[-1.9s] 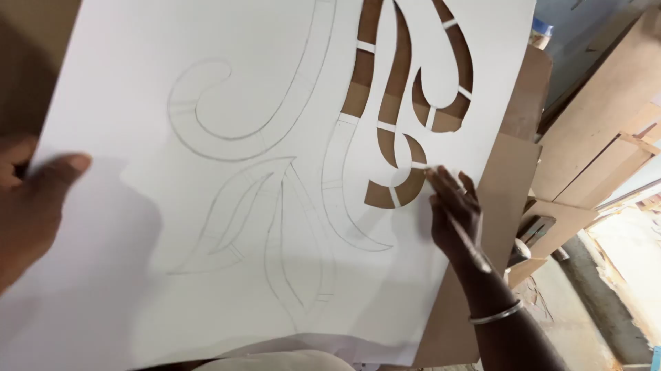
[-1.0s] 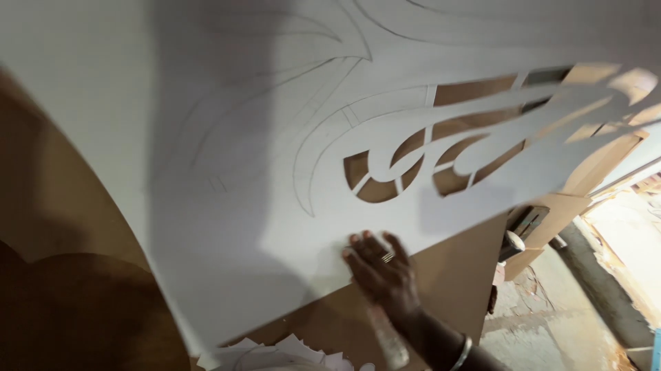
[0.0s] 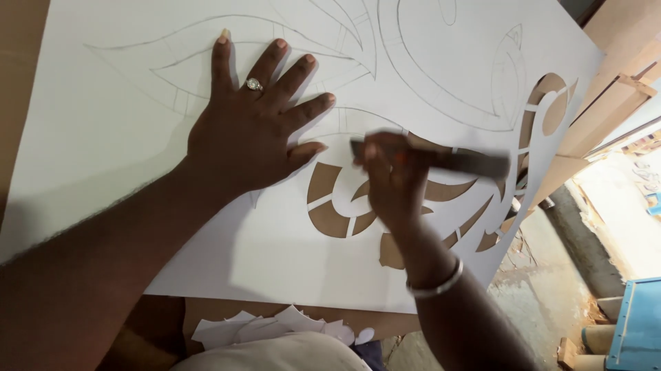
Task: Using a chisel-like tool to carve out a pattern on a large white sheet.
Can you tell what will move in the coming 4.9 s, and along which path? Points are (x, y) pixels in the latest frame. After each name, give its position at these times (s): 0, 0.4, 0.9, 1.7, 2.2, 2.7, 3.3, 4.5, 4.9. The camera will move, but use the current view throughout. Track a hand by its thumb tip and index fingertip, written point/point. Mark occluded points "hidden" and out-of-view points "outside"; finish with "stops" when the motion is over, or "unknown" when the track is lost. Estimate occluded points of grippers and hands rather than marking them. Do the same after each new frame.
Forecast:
flat metal chisel blade: (432, 158) (422, 93) (409, 61) (409, 87) (470, 135) (465, 142) (468, 161) (477, 174) (490, 178)
left hand: (320, 151)/(326, 97) (323, 147)/(328, 93) (326, 149)/(326, 95) (325, 149)/(329, 92) (332, 147)/(330, 92) (351, 143)/(343, 97) (345, 122)/(338, 125) (419, 149)/(445, 108) (404, 139)/(416, 125)
right hand: (369, 149)/(365, 147) (365, 98)/(360, 107) (358, 89)/(357, 100) (358, 119)/(359, 126) (418, 128)/(410, 135) (412, 137)/(404, 143) (419, 144)/(414, 144) (433, 149)/(429, 145) (469, 154)/(456, 148)

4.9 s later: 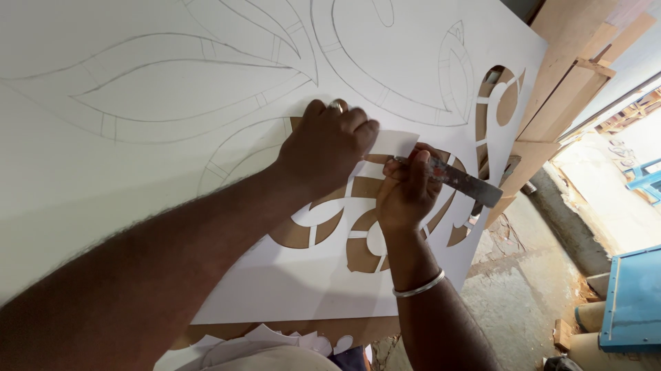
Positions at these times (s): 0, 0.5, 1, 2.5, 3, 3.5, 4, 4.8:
flat metal chisel blade: (449, 175) (447, 175) (446, 175) (360, 114) (354, 99) (341, 84) (340, 94) (416, 148)
short white paper cutout: (395, 143) (361, 198) (290, 329) (205, 346) stops
left hand: (358, 144)/(369, 130) (351, 171)/(363, 167) (269, 336)/(280, 318) (252, 190)/(247, 136) (257, 185)/(248, 132) (262, 186)/(254, 131) (265, 185)/(259, 133) (266, 186)/(259, 131)
right hand: (427, 154)/(415, 148) (431, 157)/(416, 147) (416, 155)/(407, 150) (305, 119)/(301, 121) (299, 108)/(298, 115) (293, 114)/(297, 126) (297, 132)/(304, 144) (361, 147)/(360, 149)

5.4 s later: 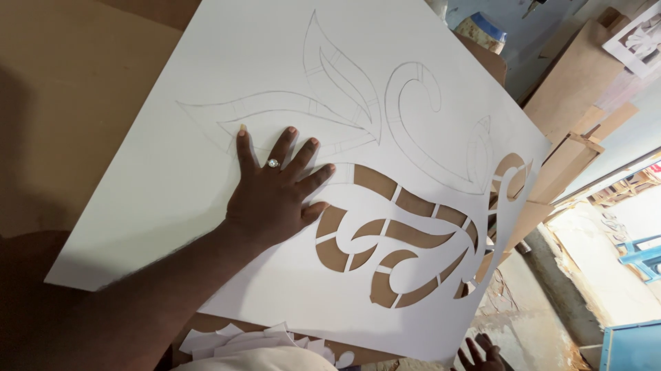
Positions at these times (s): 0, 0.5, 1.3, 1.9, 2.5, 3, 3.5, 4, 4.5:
large white stencil sheet: (336, 155) (336, 155) (288, 155) stops
flat metal chisel blade: (485, 289) (507, 340) (394, 188) (340, 160) (322, 146) (326, 148) (348, 150) (340, 142) (322, 139)
left hand: (323, 207)/(327, 166) (280, 152)/(272, 103) (273, 151)/(261, 107) (270, 149)/(258, 105) (274, 161)/(256, 106) stops
right hand: (501, 344)/(484, 334) (491, 327)/(474, 313) (344, 191)/(343, 190) (295, 173)/(297, 176) (296, 179)/(304, 187) (300, 187)/(306, 191) (301, 167)/(303, 171) (300, 164)/(301, 167) (301, 176)/(317, 186)

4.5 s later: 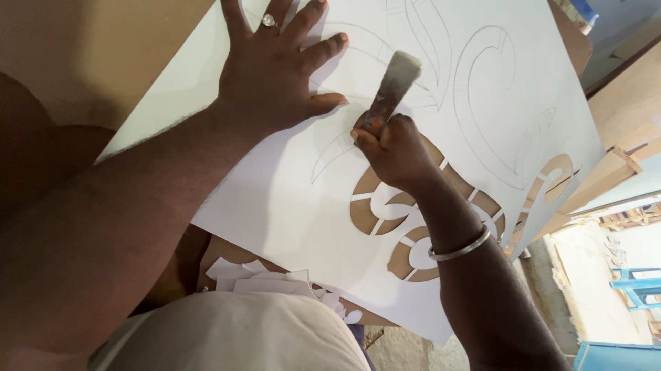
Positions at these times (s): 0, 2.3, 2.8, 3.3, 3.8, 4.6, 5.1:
large white stencil sheet: (367, 101) (377, 50) (352, 54) (340, 64) stops
flat metal chisel blade: (388, 96) hidden (570, 70) (461, 83) (463, 74) (458, 63) (449, 67)
left hand: (337, 107)/(333, 44) (331, 150)/(344, 98) (332, 147)/(340, 95) (334, 147)/(342, 96) (334, 146)/(340, 96) (331, 150)/(338, 96) (329, 151)/(336, 99)

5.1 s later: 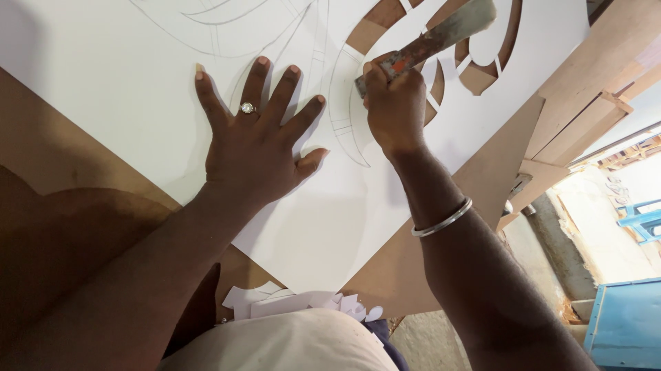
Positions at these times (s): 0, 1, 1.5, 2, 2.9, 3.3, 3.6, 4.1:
flat metal chisel blade: (426, 48) (411, 61) (403, 66) (410, 73) (418, 35) (418, 36) (416, 13) (408, 20)
right hand: (376, 68)/(368, 75) (362, 93)/(361, 104) (357, 104)/(360, 113) (359, 106)/(360, 115) (363, 47)/(353, 49) (364, 48)/(353, 51) (364, 39)/(355, 52) (354, 45)/(346, 68)

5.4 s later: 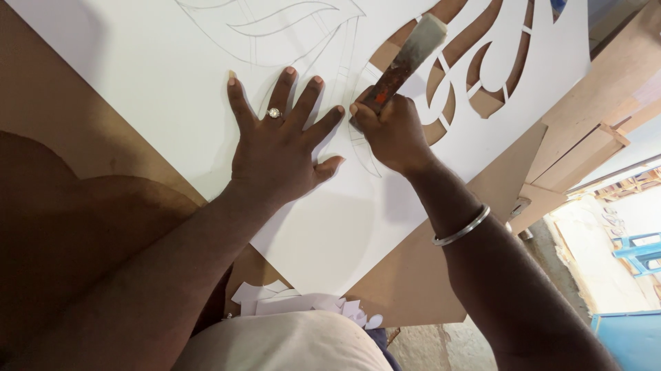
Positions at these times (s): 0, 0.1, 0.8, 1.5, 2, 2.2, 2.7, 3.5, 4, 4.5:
flat metal chisel blade: (400, 70) (399, 70) (392, 76) (434, 98) (438, 96) (433, 87) (421, 115) (459, 142) (465, 141) (454, 142)
curved white paper strip: hidden hidden hidden hidden hidden hidden (362, 92) (372, 128) (320, 293) (320, 293)
left hand: (337, 162)/(338, 108) (338, 162)/(338, 108) (338, 162)/(340, 108) (340, 157)/(342, 108) (341, 153)/(339, 109) (340, 153)/(338, 109) (344, 151)/(342, 106) (366, 108)/(381, 97) (301, 286)/(321, 250) (240, 208)/(218, 193)
right hand: (356, 105)/(362, 121) (356, 107)/(364, 124) (354, 118)/(361, 127) (385, 105)/(381, 112) (390, 99)/(382, 107) (388, 101)/(382, 109) (370, 111)/(365, 109) (423, 117)/(410, 105) (433, 119)/(418, 106) (416, 116)/(407, 103)

